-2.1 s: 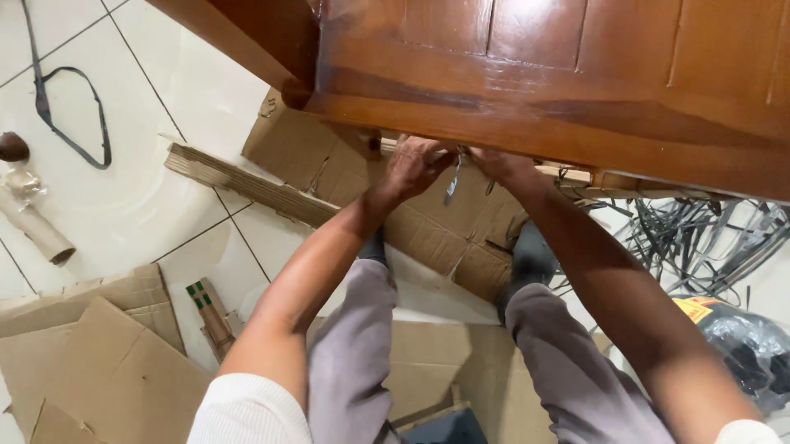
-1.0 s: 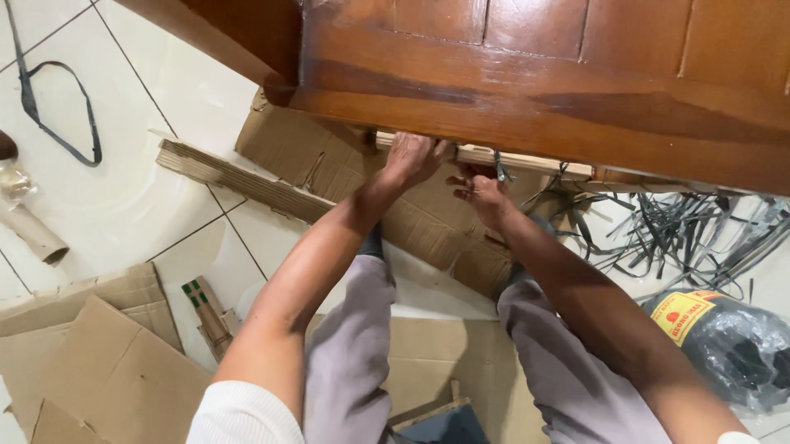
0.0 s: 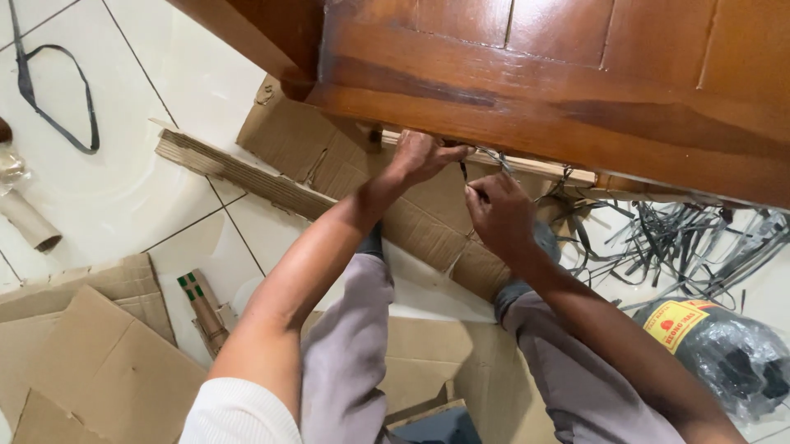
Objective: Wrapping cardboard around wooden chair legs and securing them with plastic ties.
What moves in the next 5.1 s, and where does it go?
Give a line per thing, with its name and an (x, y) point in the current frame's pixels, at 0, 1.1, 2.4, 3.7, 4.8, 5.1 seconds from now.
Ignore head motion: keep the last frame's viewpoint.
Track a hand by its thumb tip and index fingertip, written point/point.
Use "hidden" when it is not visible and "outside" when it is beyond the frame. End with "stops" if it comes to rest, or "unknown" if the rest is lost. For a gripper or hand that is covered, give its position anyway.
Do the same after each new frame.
black plastic tie: (465, 166) (466, 152) (464, 151) (462, 154) (460, 149) (462, 146)
left hand: (469, 150)/(460, 135) (459, 149)/(463, 140) (457, 142)/(453, 124) (449, 127)/(445, 115) (458, 143)/(457, 133) (454, 146)/(457, 130)
right hand: (468, 189)/(475, 187) (477, 143)/(483, 152) (473, 161)/(474, 166) (473, 180)/(472, 176) (462, 155)/(455, 148) (463, 151)/(460, 148)

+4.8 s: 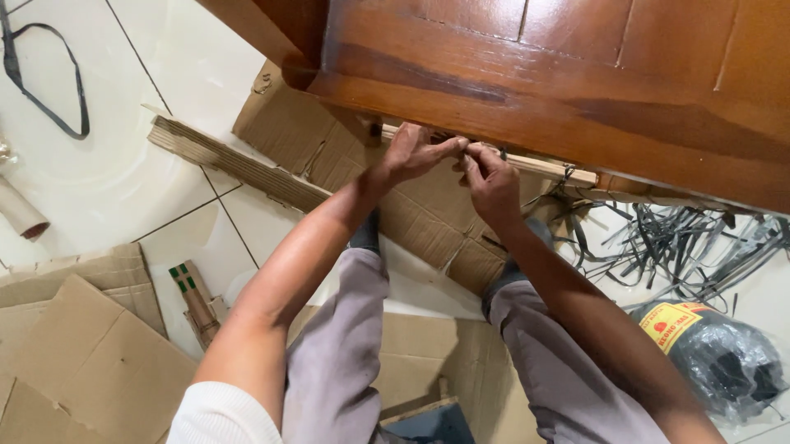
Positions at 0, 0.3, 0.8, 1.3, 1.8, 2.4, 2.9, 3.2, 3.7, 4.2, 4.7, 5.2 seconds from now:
right hand: (467, 156)/(459, 148) (467, 151)/(464, 148) (474, 145)/(472, 143) (473, 147)/(473, 145) (471, 150)/(471, 144) (469, 151)/(473, 145) (470, 152)/(469, 150) (470, 153)/(466, 149) (468, 153)/(465, 149) (467, 160)/(467, 156) (465, 177)/(469, 182) (462, 184)/(464, 187)

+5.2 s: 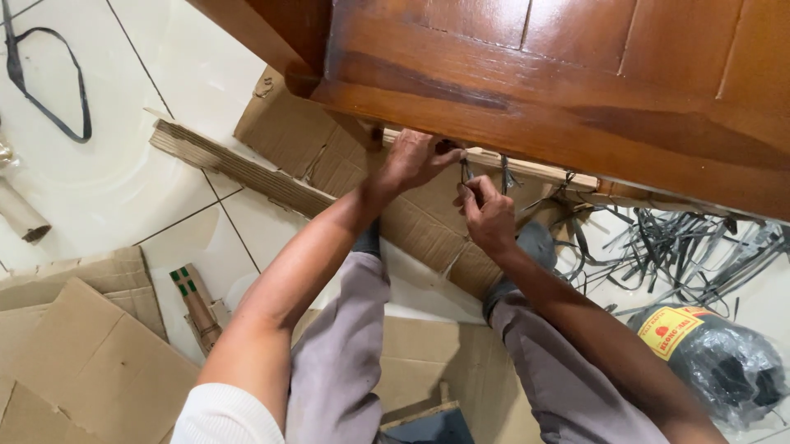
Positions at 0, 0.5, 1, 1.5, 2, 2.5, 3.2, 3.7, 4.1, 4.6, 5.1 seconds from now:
varnished wooden chair: (531, 76) (531, 76) (531, 76) (531, 76) (538, 36) (549, 19) (574, 4) outside outside outside outside
black plastic tie: (464, 168) (465, 165) (467, 165) (549, 68) stops
left hand: (464, 155)/(460, 142) (465, 148)/(456, 132) (459, 145)/(454, 123) (367, 137)/(357, 140) (306, 89)/(314, 52) (318, 73)/(324, 36) (329, 55)/(348, 29) outside outside (467, 43)/(454, 10) (438, 40)/outside
right hand: (462, 187)/(464, 190) (463, 189)/(466, 192) (466, 193)/(467, 197) (565, 163)/(582, 137) (734, 215)/(655, 160) outside/(679, 108) outside/(697, 82) outside outside outside outside

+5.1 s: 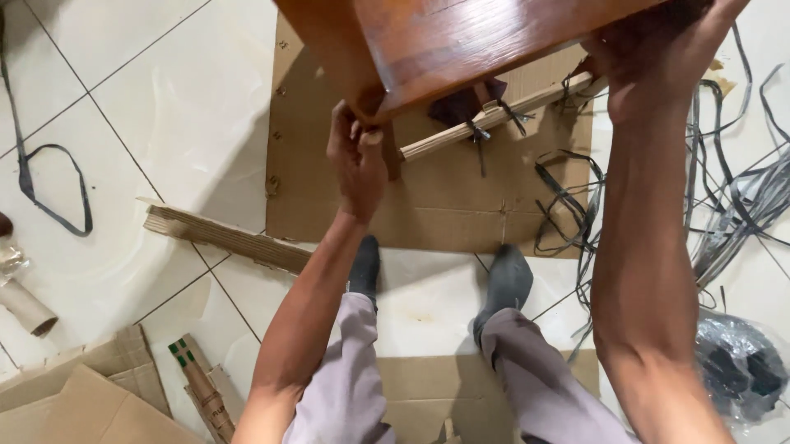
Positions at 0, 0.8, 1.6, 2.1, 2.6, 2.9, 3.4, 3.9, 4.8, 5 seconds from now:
varnished wooden chair: (469, 49) (436, 81) (449, 87) (498, 85) stops
long folded cardboard strip: (232, 239) (232, 239) (232, 239) (232, 239) (204, 245) (239, 215) (439, 271) (441, 172) (440, 134) (438, 139)
left hand: (373, 128)/(363, 95) (322, 139)/(309, 107) (403, 134)/(382, 97) (355, 219)/(352, 212) (309, 240)/(271, 246) (319, 244)/(307, 242) (382, 253)/(389, 251) (405, 212)/(410, 201) (451, 149)/(413, 105) (446, 156)/(403, 115)
right hand: (728, 8)/outside (643, 90)/(595, 54) unknown

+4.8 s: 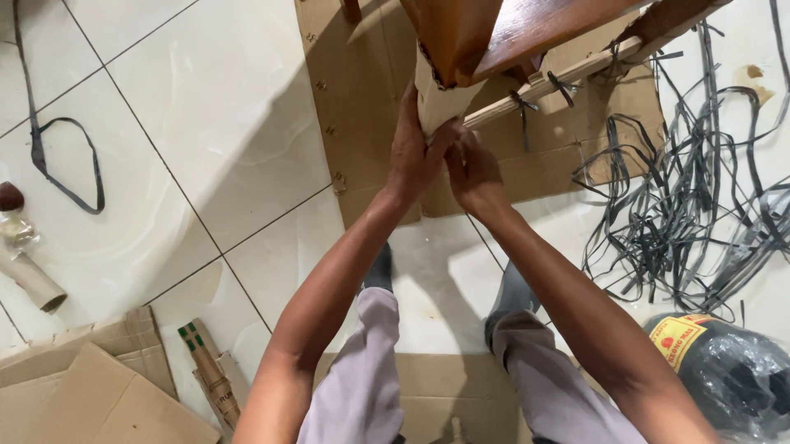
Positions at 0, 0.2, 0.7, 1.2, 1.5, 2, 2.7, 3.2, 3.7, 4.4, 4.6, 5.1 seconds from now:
long folded cardboard strip: (442, 101) (440, 106) (427, 116) (437, 127) (437, 127) (437, 127) (437, 127) (437, 127) (429, 104) (436, 97) (432, 93) (414, 108)
black plastic tie: hidden hidden hidden hidden hidden (630, 241) (489, 227) (486, 239) (540, 169) (482, 138) (463, 128) (409, 100)
left hand: (453, 122)/(416, 73) (447, 130)/(406, 84) (427, 156)/(380, 116) (439, 218)/(434, 214) (460, 255)/(459, 252) (443, 258)/(440, 253) (469, 243)/(470, 228) (411, 195)/(419, 200) (461, 125)/(399, 60) (470, 97)/(432, 72) (462, 100)/(429, 72) (395, 72)/(427, 46)
right hand: (450, 146)/(451, 128) (447, 152)/(449, 130) (446, 171)/(453, 146) (489, 177)/(488, 177) (583, 202)/(592, 198) (636, 240)/(642, 239) (483, 242)/(489, 237) (489, 232)/(486, 237) (540, 163)/(536, 169) (481, 97)/(477, 86) (447, 118)/(453, 94) (418, 112)/(433, 97)

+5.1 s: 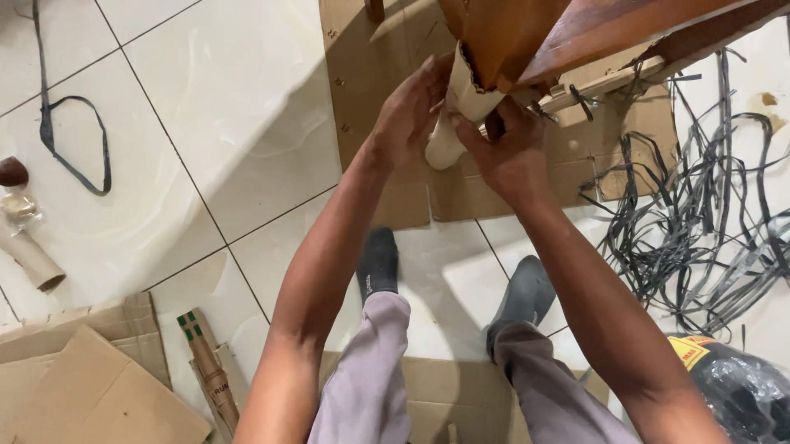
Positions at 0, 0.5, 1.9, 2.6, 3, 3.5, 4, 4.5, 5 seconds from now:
black plastic tie: (447, 106) (447, 93) (460, 147) (452, 133) (452, 138) (449, 132) (452, 129) (452, 137) (460, 124)
left hand: (436, 77)/(468, 54) (434, 87)/(437, 67) (450, 164)/(453, 164) (448, 174)/(452, 161) (437, 166)/(433, 154) (424, 134)/(444, 132) (442, 141)/(447, 140) (445, 142)/(443, 131) (435, 122)/(429, 120)
right hand: (456, 119)/(472, 105) (456, 120)/(469, 106) (461, 188)/(458, 186) (454, 150)/(457, 144) (461, 153)/(461, 139) (457, 152)/(456, 142) (464, 145)/(467, 135) (470, 145)/(468, 131) (491, 126)/(500, 119)

